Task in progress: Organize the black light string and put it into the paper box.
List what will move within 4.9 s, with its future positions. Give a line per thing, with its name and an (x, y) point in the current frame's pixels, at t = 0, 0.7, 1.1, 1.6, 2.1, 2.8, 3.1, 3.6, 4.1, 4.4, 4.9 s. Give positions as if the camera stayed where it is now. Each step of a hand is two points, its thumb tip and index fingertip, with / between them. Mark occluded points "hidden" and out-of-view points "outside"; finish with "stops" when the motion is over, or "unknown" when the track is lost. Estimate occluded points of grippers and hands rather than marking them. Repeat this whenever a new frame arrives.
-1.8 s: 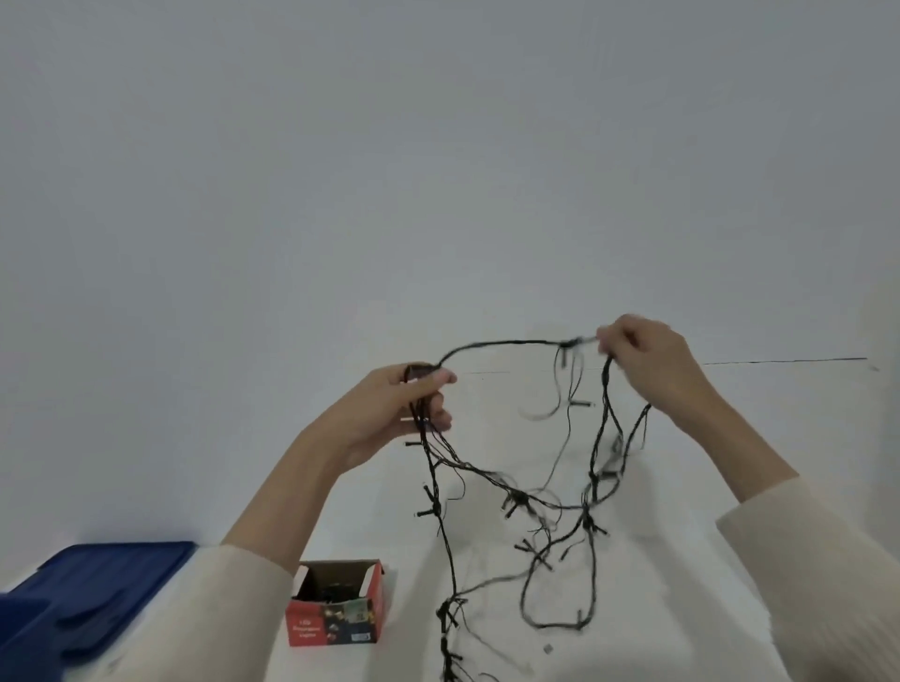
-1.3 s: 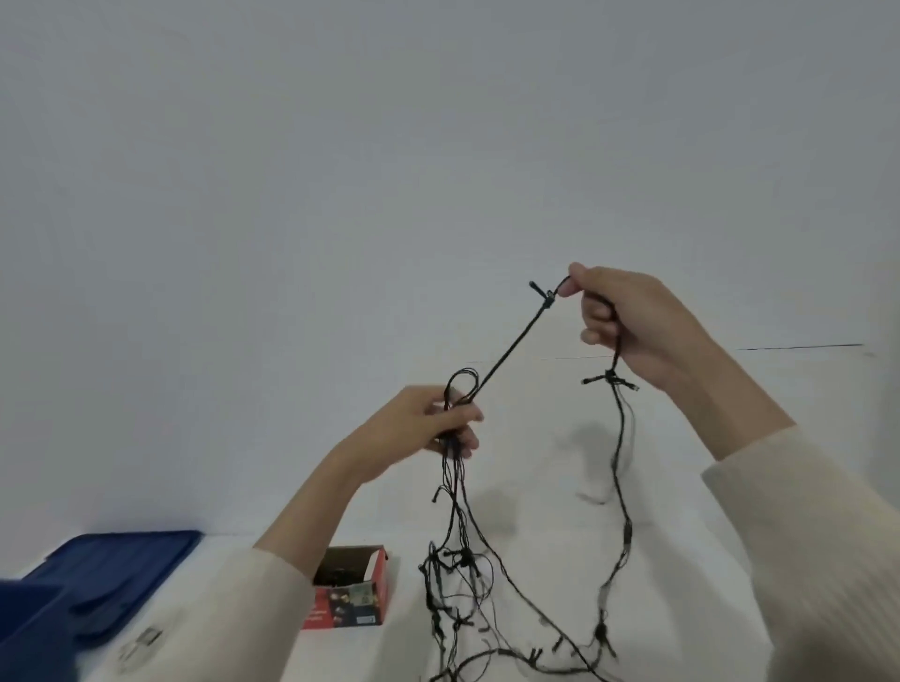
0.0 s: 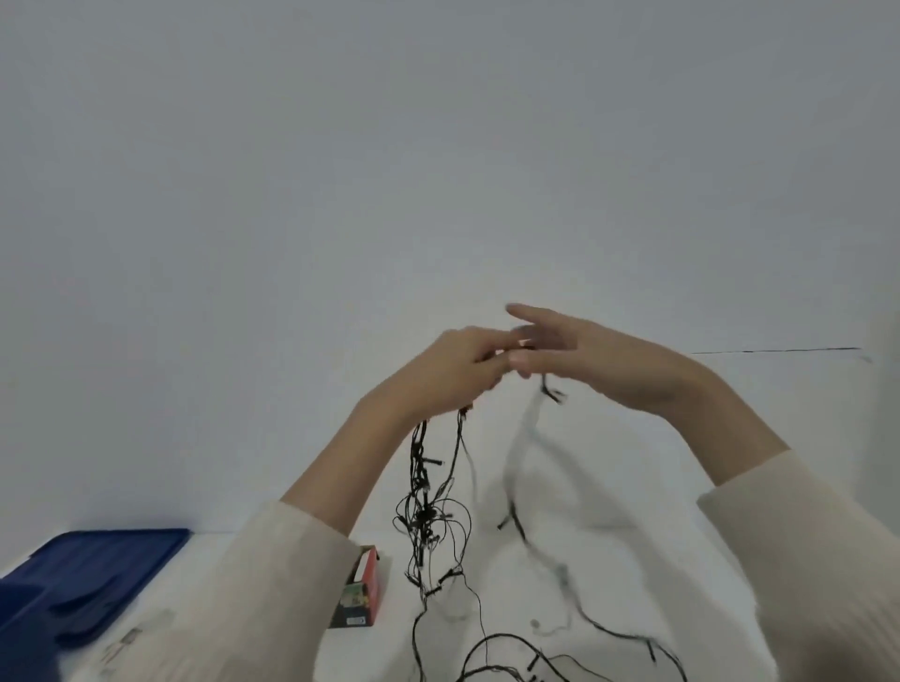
black light string: (429, 520) (608, 535) (578, 598) (565, 664) (609, 655) (636, 565) (655, 533) (575, 610) (569, 587) (592, 644) (603, 634)
left hand: (526, 349)/(524, 373) (508, 429)/(500, 375) (475, 431)/(489, 437) (537, 491)/(527, 479) outside (503, 453)/(500, 477) (467, 469)/(454, 486) (562, 360)/(548, 384) (435, 378)/(448, 395) (542, 319)/(546, 341) (489, 475)/(480, 484)
right hand: (503, 370)/(494, 329) (542, 286)/(531, 300) (605, 344)/(596, 354) (575, 500)/(572, 513) (628, 500)/(627, 525) (661, 347)/(659, 367) (700, 321)/(693, 337) (561, 360)/(564, 389) (688, 318)/(683, 339) (577, 344)/(561, 365) (624, 348)/(621, 368)

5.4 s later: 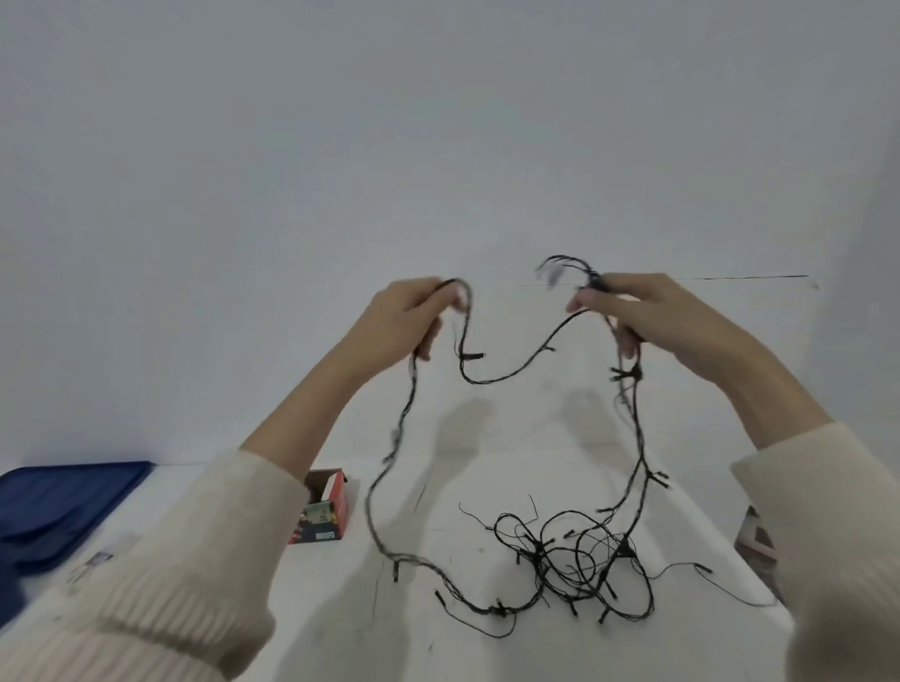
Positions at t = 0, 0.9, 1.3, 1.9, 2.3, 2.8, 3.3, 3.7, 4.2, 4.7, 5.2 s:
black light string: (555, 541) (572, 543) (587, 510) (558, 519) (571, 530) (614, 570) (609, 581) (548, 450) (488, 451) (412, 467) (442, 423)
left hand: (454, 285)/(463, 314) (477, 285)/(486, 309) (478, 351)/(472, 364) (517, 270)/(506, 291) (466, 375)/(468, 390) (580, 515)/(574, 510) (603, 526)/(594, 514) (564, 341)/(562, 310) (424, 351)/(434, 335) (416, 303)/(416, 331) (409, 236)/(426, 235)
right hand: (581, 288)/(572, 308) (560, 303)/(557, 323) (632, 213)/(631, 235) (524, 282)/(514, 305) (570, 309)/(557, 330) (688, 412)/(671, 433) (708, 488)/(693, 505) (569, 353)/(548, 362) (554, 274)/(543, 290) (534, 279)/(521, 302) (493, 338)/(478, 369)

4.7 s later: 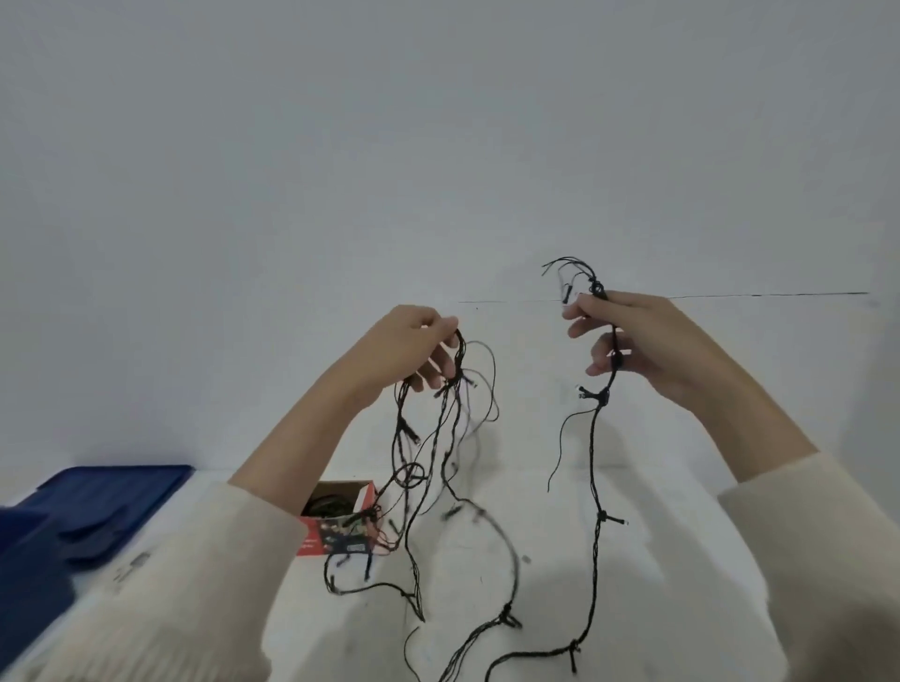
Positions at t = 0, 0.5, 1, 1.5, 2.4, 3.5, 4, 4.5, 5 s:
black light string: (450, 485) (482, 441) (520, 450) (561, 389) (592, 458) (527, 547) (533, 551) (516, 527) (517, 524)
left hand: (455, 319)/(455, 348) (452, 253)/(467, 253) (453, 304)/(472, 256) (450, 358)/(430, 335) (485, 373)/(466, 391) (504, 328)/(499, 336) (435, 326)/(447, 364) (391, 216)/(410, 221) (510, 242)/(525, 253)
right hand: (576, 297)/(563, 319) (536, 357)/(520, 387) (543, 310)/(527, 325) (615, 225)/(600, 237) (586, 316)/(578, 339) (532, 308)/(525, 330) (657, 266)/(647, 280) (704, 247)/(686, 259) (555, 252)/(534, 274)

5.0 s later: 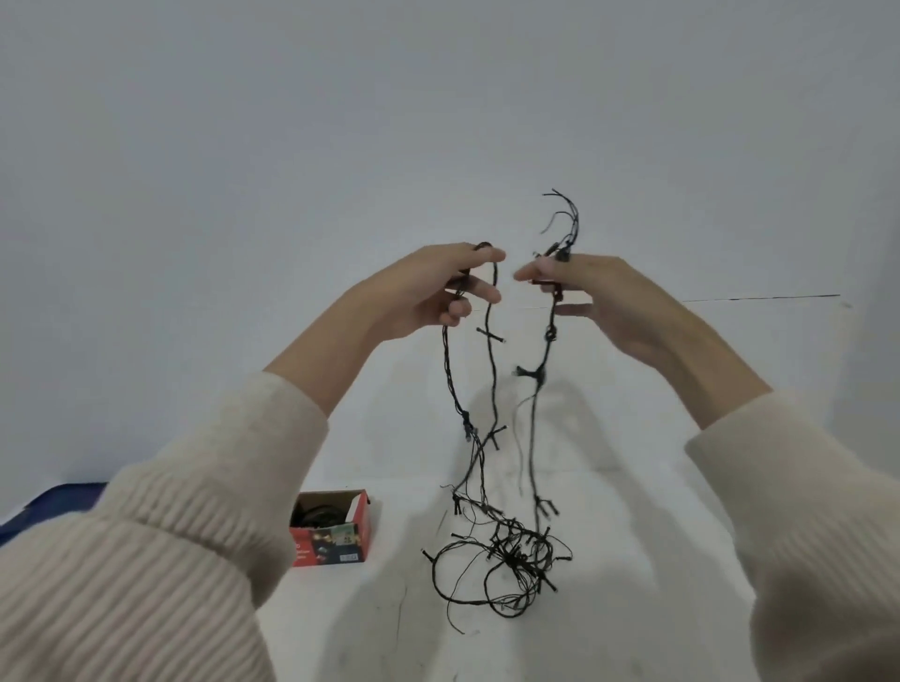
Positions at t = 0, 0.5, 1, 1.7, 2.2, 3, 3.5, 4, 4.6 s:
black light string: (503, 527) (495, 551) (467, 495) (465, 528) (480, 523) (450, 541) (504, 553) (510, 564) (521, 525)
left hand: (491, 254)/(507, 264) (442, 384)/(435, 393) (411, 300)/(430, 326) (470, 238)/(490, 252) (434, 266)/(442, 297) (421, 347)/(411, 365) (448, 261)/(455, 276) (279, 278)/(290, 281) (440, 225)/(452, 249)
right hand: (533, 264)/(514, 285) (606, 257)/(604, 269) (625, 301)/(616, 319) (548, 432)/(552, 421) (494, 434)/(494, 433) (621, 208)/(614, 213) (489, 318)/(487, 327) (596, 402)/(602, 429) (570, 255)/(582, 255)

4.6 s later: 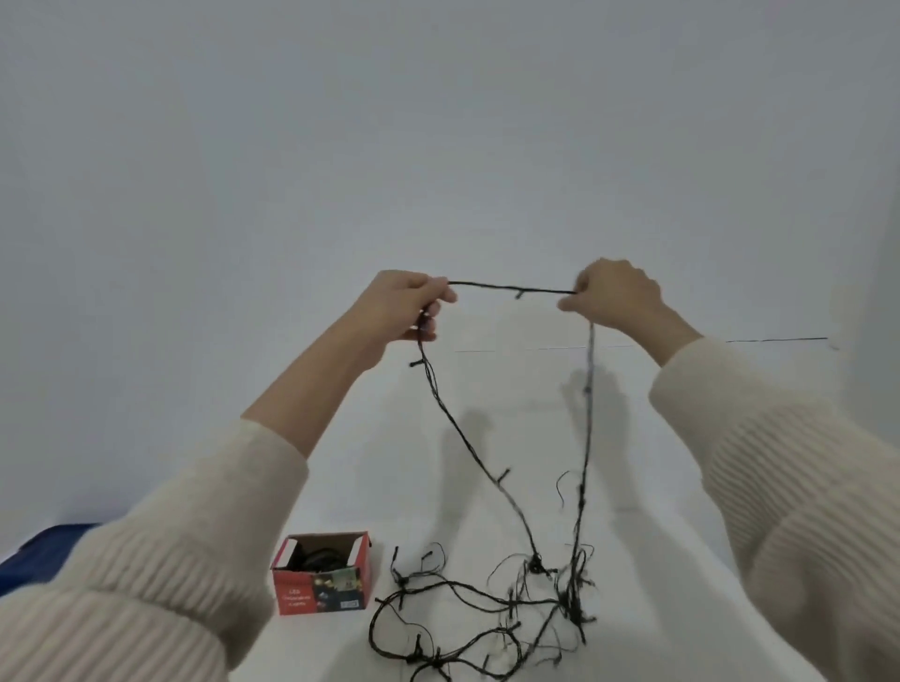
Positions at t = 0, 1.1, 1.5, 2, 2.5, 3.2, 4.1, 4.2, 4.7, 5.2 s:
black light string: (527, 570) (509, 531) (535, 439) (452, 544) (553, 561) (473, 554) (470, 504) (476, 489) (504, 395) (570, 437)
left hand: (448, 278)/(459, 300) (459, 501)/(462, 511) (562, 461)/(565, 462) (431, 402)/(436, 408) (547, 459)/(534, 470) (442, 453)/(466, 463) (517, 429)/(491, 445) (513, 441)/(487, 473) (400, 327)/(384, 350) (539, 287)/(517, 302)
right hand: (569, 303)/(580, 303) (617, 116)/(590, 141) (568, 101)/(536, 130) (673, 175)/(645, 208) (567, 175)/(550, 212) (610, 238)/(600, 255) (548, 275)/(557, 292) (578, 256)/(581, 272) (652, 301)/(656, 315) (528, 303)/(513, 325)

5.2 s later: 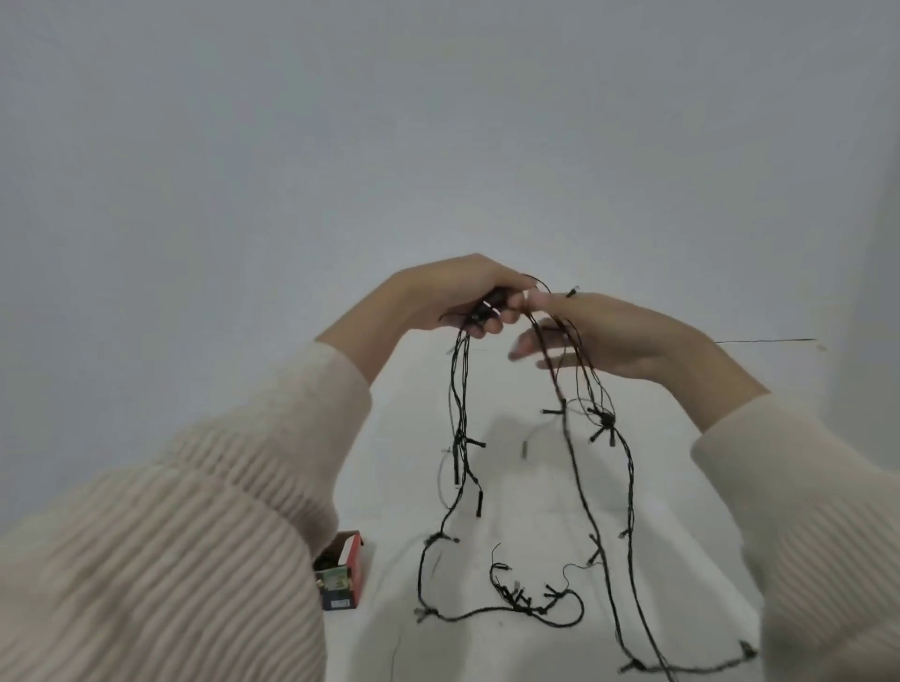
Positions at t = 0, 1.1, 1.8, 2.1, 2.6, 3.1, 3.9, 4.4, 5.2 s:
black light string: (562, 436) (546, 481) (508, 539) (515, 547) (599, 515) (509, 554) (512, 553) (608, 559) (510, 518)
left hand: (532, 285)/(511, 300) (511, 323)/(471, 329) (482, 272)/(502, 358) (505, 294)/(519, 325) (448, 410)/(443, 428) (499, 347)/(492, 355) (451, 383)/(432, 401) (422, 365)/(434, 385) (459, 258)/(445, 284)
right hand: (522, 301)/(506, 323) (538, 368)/(526, 373) (589, 275)/(583, 296) (519, 326)/(509, 345) (620, 248)/(620, 260) (524, 326)/(526, 345) (543, 314)/(546, 331) (542, 362)/(544, 383) (484, 538)/(475, 521)

